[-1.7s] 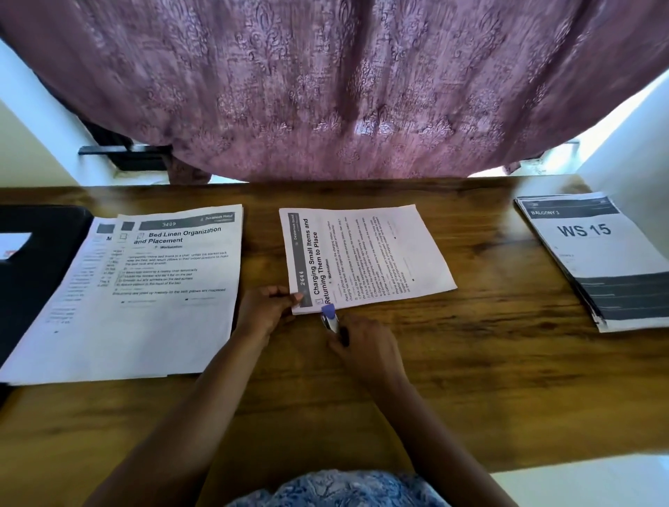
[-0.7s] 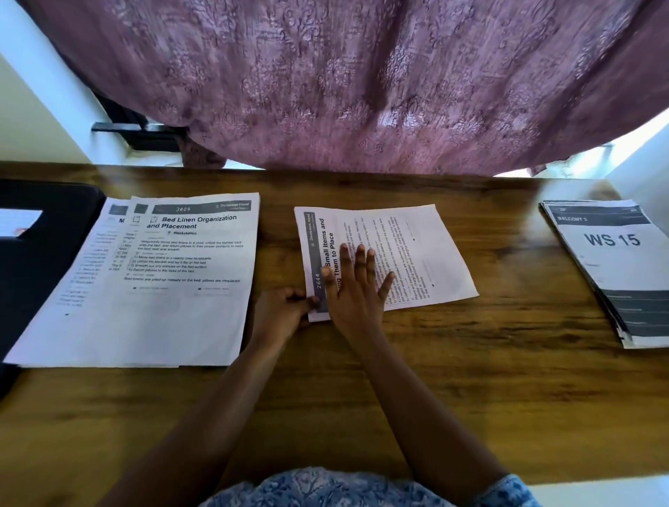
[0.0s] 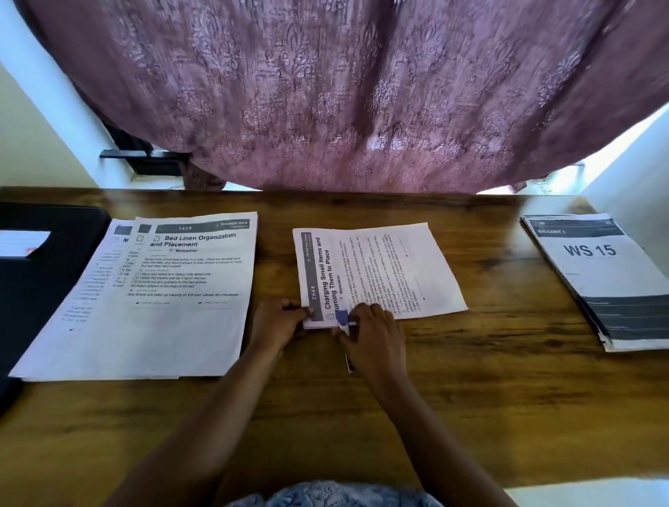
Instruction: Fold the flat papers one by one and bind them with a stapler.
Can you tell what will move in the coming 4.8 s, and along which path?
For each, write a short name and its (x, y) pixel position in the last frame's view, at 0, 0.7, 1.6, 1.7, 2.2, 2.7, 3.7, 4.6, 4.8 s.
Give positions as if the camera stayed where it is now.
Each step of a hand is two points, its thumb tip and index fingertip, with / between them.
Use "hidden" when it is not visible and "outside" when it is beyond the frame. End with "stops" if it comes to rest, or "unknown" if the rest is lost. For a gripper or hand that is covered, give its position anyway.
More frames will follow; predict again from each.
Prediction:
"Charging Small Items" paper set: (376, 274) (369, 270) (217, 291) (210, 298) (203, 301) (203, 292) hidden hidden (215, 282)
small stapler with blue tip: (346, 340) (350, 371) stops
"WS 15" paper set: (606, 279) (606, 279) hidden hidden hidden hidden (637, 278) (603, 277) (524, 274)
left hand: (314, 307)/(311, 307) (326, 288)/(312, 269) (148, 244)/(149, 237) (159, 243)/(157, 246) (168, 267)/(152, 250) (163, 254)/(148, 238) (596, 253)/(575, 255) (551, 273)/(531, 262) (475, 272)/(457, 261)
right hand: (333, 323)/(350, 312) (350, 276)/(365, 249) (242, 243)/(243, 234) (244, 255)/(247, 247) (247, 263)/(257, 258) (245, 251)/(272, 231) (626, 272)/(637, 266) (590, 280)/(602, 267) (521, 280)/(530, 258)

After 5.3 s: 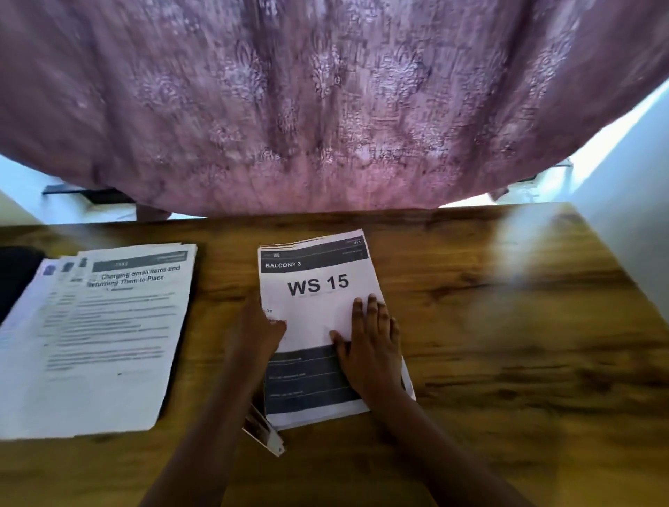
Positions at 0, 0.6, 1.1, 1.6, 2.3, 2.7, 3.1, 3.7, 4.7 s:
left hand: (291, 316)/(269, 290) (332, 285)/(324, 260) (303, 265)/(299, 240) (325, 286)/(326, 266) (319, 284)/(320, 262) (320, 279)/(314, 254) (317, 282)/(319, 261) (315, 271)/(307, 244) (314, 281)/(313, 258)
right hand: (335, 328)/(360, 307) (348, 281)/(360, 254) (345, 280)/(340, 240) (347, 269)/(348, 242) (343, 268)/(345, 247) (340, 261)/(364, 231) (346, 265)/(349, 245) (317, 300)/(311, 292) (343, 260)/(344, 244)

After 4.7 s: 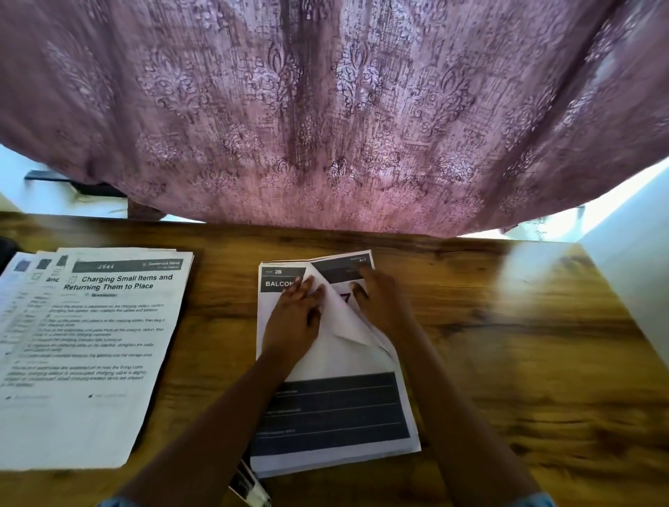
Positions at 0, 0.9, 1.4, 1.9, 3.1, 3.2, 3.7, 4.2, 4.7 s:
left hand: (318, 304)/(318, 278) (318, 301)/(316, 274) (315, 288)/(300, 260) (317, 301)/(315, 274) (315, 302)/(314, 280) (314, 302)/(313, 279) (319, 284)/(291, 255) (317, 298)/(311, 276) (286, 282)/(284, 258)
right hand: (351, 284)/(353, 267) (351, 288)/(360, 258) (318, 327)/(316, 300) (345, 288)/(359, 262) (363, 282)/(376, 268) (363, 283)/(370, 275) (337, 316)/(324, 279) (389, 266)/(379, 269) (322, 330)/(330, 292)

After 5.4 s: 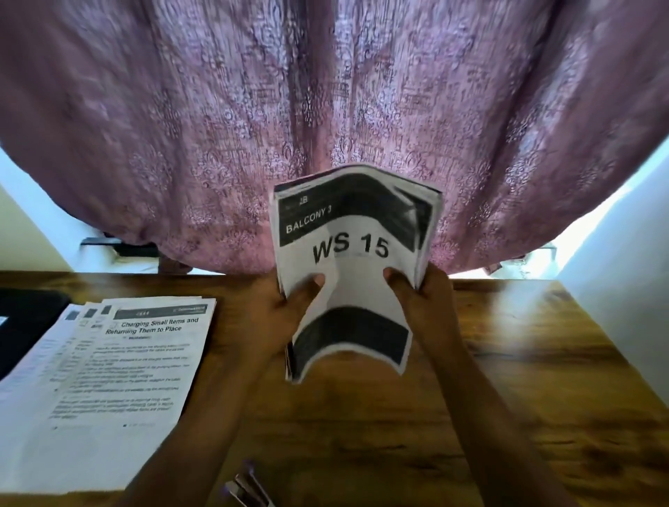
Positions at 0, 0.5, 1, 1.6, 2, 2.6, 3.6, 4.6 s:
"WS 15" paper set: (353, 274) (340, 295) (318, 301) (345, 314) (336, 307) (343, 308) (372, 362) (370, 357)
left hand: (323, 269)/(312, 259) (317, 321)/(315, 336) (315, 336)/(303, 337) (293, 304)/(286, 297) (310, 342)/(294, 331) (296, 331)/(287, 331) (298, 385)/(295, 384) (297, 384)/(296, 384)
right hand: (386, 270)/(389, 260) (362, 320)/(364, 312) (373, 331)/(382, 328) (405, 304)/(406, 290) (374, 328)/(380, 336) (386, 330)/(394, 324) (316, 379)/(332, 344) (321, 356)/(341, 325)

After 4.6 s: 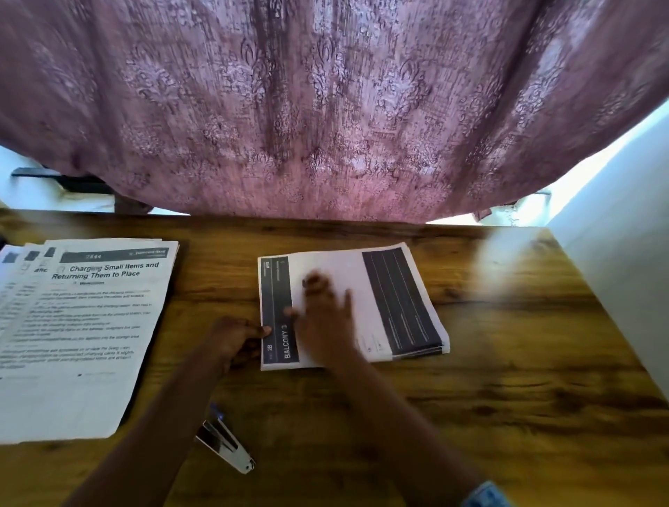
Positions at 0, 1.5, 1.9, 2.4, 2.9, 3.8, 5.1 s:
small stapler with blue tip: (225, 442) (225, 442) (220, 430) (284, 400) (281, 398) (279, 418) (350, 397)
"WS 15" paper set: (348, 305) (340, 314) (328, 308) (330, 324) (329, 321) (333, 320) (348, 320)
left hand: (271, 332)/(270, 332) (270, 360)/(267, 359) (258, 355)/(256, 355) (265, 368)/(262, 366) (265, 366)/(260, 365) (267, 365)/(264, 364) (307, 360)/(302, 340)
right hand: (296, 304)/(319, 272) (278, 367)/(287, 352) (217, 437)/(232, 392) (277, 402)/(292, 399) (279, 369)/(305, 363) (259, 317)/(298, 280) (346, 397)/(362, 382)

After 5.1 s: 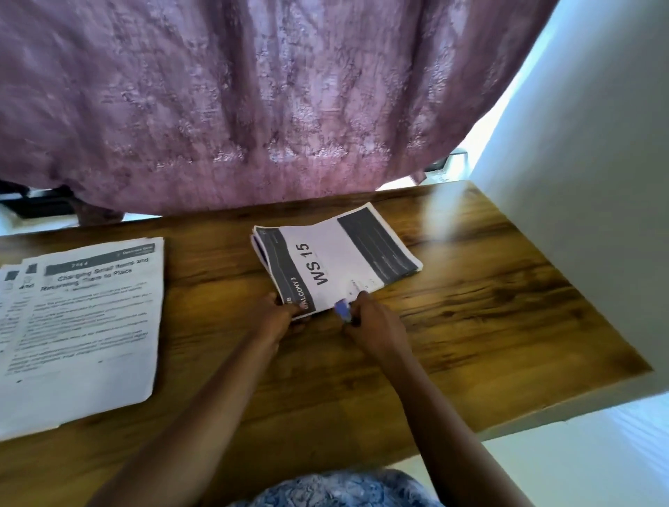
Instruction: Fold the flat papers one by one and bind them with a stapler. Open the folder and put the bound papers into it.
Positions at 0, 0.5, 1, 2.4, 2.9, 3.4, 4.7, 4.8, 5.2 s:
small stapler with blue tip: (347, 313) (512, 236) (523, 242) hidden hidden hidden hidden hidden hidden
"WS 15" paper set: (332, 261) (370, 239) (382, 252) (101, 318) (99, 314) (99, 314) (44, 343) (22, 346) outside
paper pile with "Bed Linen" sheet: (8, 293) (8, 293) (8, 293) (8, 293) (8, 293) (8, 293) outside outside hidden
left hand: (305, 306)/(297, 293) (347, 276)/(333, 279) (333, 283)/(319, 273) (54, 329)/(41, 312) outside outside outside outside outside
right hand: (343, 322)/(353, 309) (497, 246)/(512, 242) (416, 223)/(422, 198) (136, 292)/(146, 244) outside outside (56, 341)/(94, 288) (38, 345)/(78, 292) (25, 293)/(71, 275)

